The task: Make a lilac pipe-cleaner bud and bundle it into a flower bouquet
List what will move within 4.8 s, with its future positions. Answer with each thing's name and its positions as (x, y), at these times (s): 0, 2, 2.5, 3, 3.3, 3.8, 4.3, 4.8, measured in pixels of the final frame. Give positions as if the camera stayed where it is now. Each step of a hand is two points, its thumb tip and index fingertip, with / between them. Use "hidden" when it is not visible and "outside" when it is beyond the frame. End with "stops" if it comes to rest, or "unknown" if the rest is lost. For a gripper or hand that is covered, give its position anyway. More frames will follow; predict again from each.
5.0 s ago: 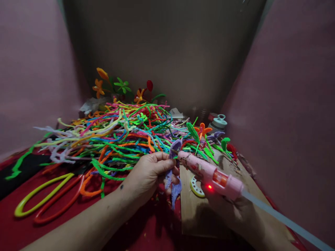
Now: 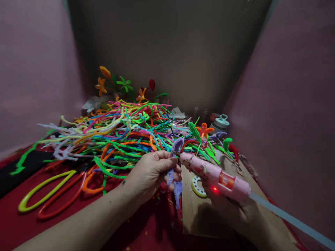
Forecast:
pink hot glue gun: (219, 176) (227, 167) (230, 176) (232, 184) (233, 187) (244, 189) (244, 185) (253, 193)
lilac pipe-cleaner petal: (176, 150) (178, 152) (178, 151) (176, 149) (177, 150) (178, 150) (179, 148) (170, 140)
lilac pipe-cleaner petal: (178, 189) (179, 191) (180, 190) (181, 187) (185, 188) (187, 189) (185, 188) (190, 164)
left hand: (179, 160)/(176, 163) (181, 162)/(175, 166) (181, 162)/(175, 166) (180, 159)/(174, 161) (182, 162)/(175, 160) (185, 164)/(176, 160) (181, 163)/(176, 161) (175, 152)/(169, 152)
right hand: (205, 180)/(190, 163) (215, 176)/(211, 153) unknown

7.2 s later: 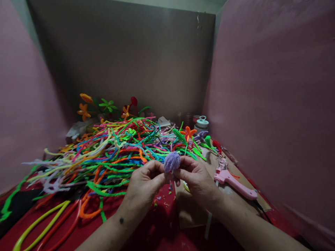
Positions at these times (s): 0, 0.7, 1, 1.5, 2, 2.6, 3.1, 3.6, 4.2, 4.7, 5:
lilac pipe-cleaner petal: (170, 164) (171, 165) (172, 167) (172, 174) (171, 182) (170, 168) (171, 171) (170, 172) (175, 164) (180, 163) (182, 161)
lilac pipe-cleaner petal: (174, 162) (175, 164) (175, 166) (175, 174) (174, 183) (173, 170) (172, 173) (172, 174) (177, 166) (181, 163) (184, 160)
left hand: (175, 174)/(169, 176) (177, 177)/(169, 180) (174, 179)/(168, 182) (178, 185)/(169, 189) (181, 196)/(171, 192) (174, 175)/(167, 162) (172, 178)/(171, 172) (170, 174)/(168, 171) (163, 163)/(157, 149) (162, 161)/(160, 172) (165, 164)/(163, 179)
right hand: (173, 172)/(172, 167) (174, 173)/(170, 171) (174, 176)/(168, 173) (175, 185)/(172, 182) (176, 192)/(173, 192) (173, 177)/(171, 177) (175, 178)/(173, 176) (175, 179)/(175, 181) (178, 175)/(183, 174) (184, 177)/(183, 176) (185, 173)/(182, 171)

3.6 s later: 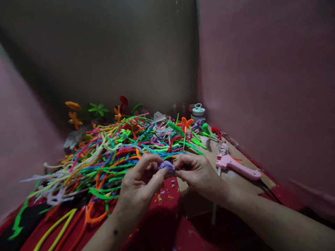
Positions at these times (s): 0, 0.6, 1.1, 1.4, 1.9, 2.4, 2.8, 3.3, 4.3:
lilac pipe-cleaner petal: (166, 167) (171, 158) (175, 156) (177, 154) (170, 159) (171, 161) (171, 162) (173, 160) (169, 165)
lilac pipe-cleaner petal: (169, 169) (173, 159) (177, 156) (179, 153) (172, 158) (173, 161) (173, 161) (174, 161) (170, 167)
left hand: (166, 169)/(164, 167) (155, 160)/(148, 146) (156, 157)/(156, 169) (160, 160)/(160, 175) (171, 169)/(170, 171) (172, 171)/(170, 174) (170, 171)/(171, 174) (158, 158)/(158, 166) (162, 179)/(168, 172)
right hand: (173, 172)/(174, 175) (175, 169)/(180, 167) (181, 170)/(181, 169) (182, 166)/(180, 164) (172, 169)/(177, 166) (170, 171)/(171, 176) (171, 171)/(168, 172) (179, 166)/(173, 167) (180, 167)/(170, 163)

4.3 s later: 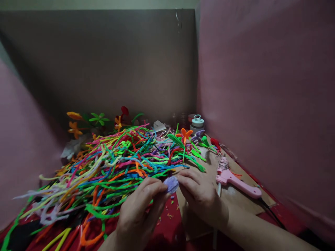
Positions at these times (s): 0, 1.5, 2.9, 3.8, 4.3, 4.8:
lilac pipe-cleaner petal: (171, 184) (168, 177) (172, 174) (168, 176) (172, 182) (171, 185)
lilac pipe-cleaner petal: (172, 186) (169, 178) (174, 174) (169, 176) (174, 183) (172, 186)
left hand: (163, 199)/(169, 193) (160, 170)/(160, 166) (158, 183)/(158, 196) (171, 186)/(169, 191) (171, 191)/(171, 197) (162, 184)/(161, 186)
right hand: (181, 185)/(171, 182) (175, 185)/(175, 195) (176, 188)/(173, 190) (169, 185)/(168, 196) (171, 191)/(168, 200) (180, 185)/(170, 186)

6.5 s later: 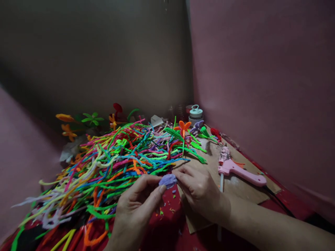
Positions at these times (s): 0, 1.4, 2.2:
left hand: (166, 188)/(165, 186) (160, 190)/(162, 184) (161, 188)/(159, 185)

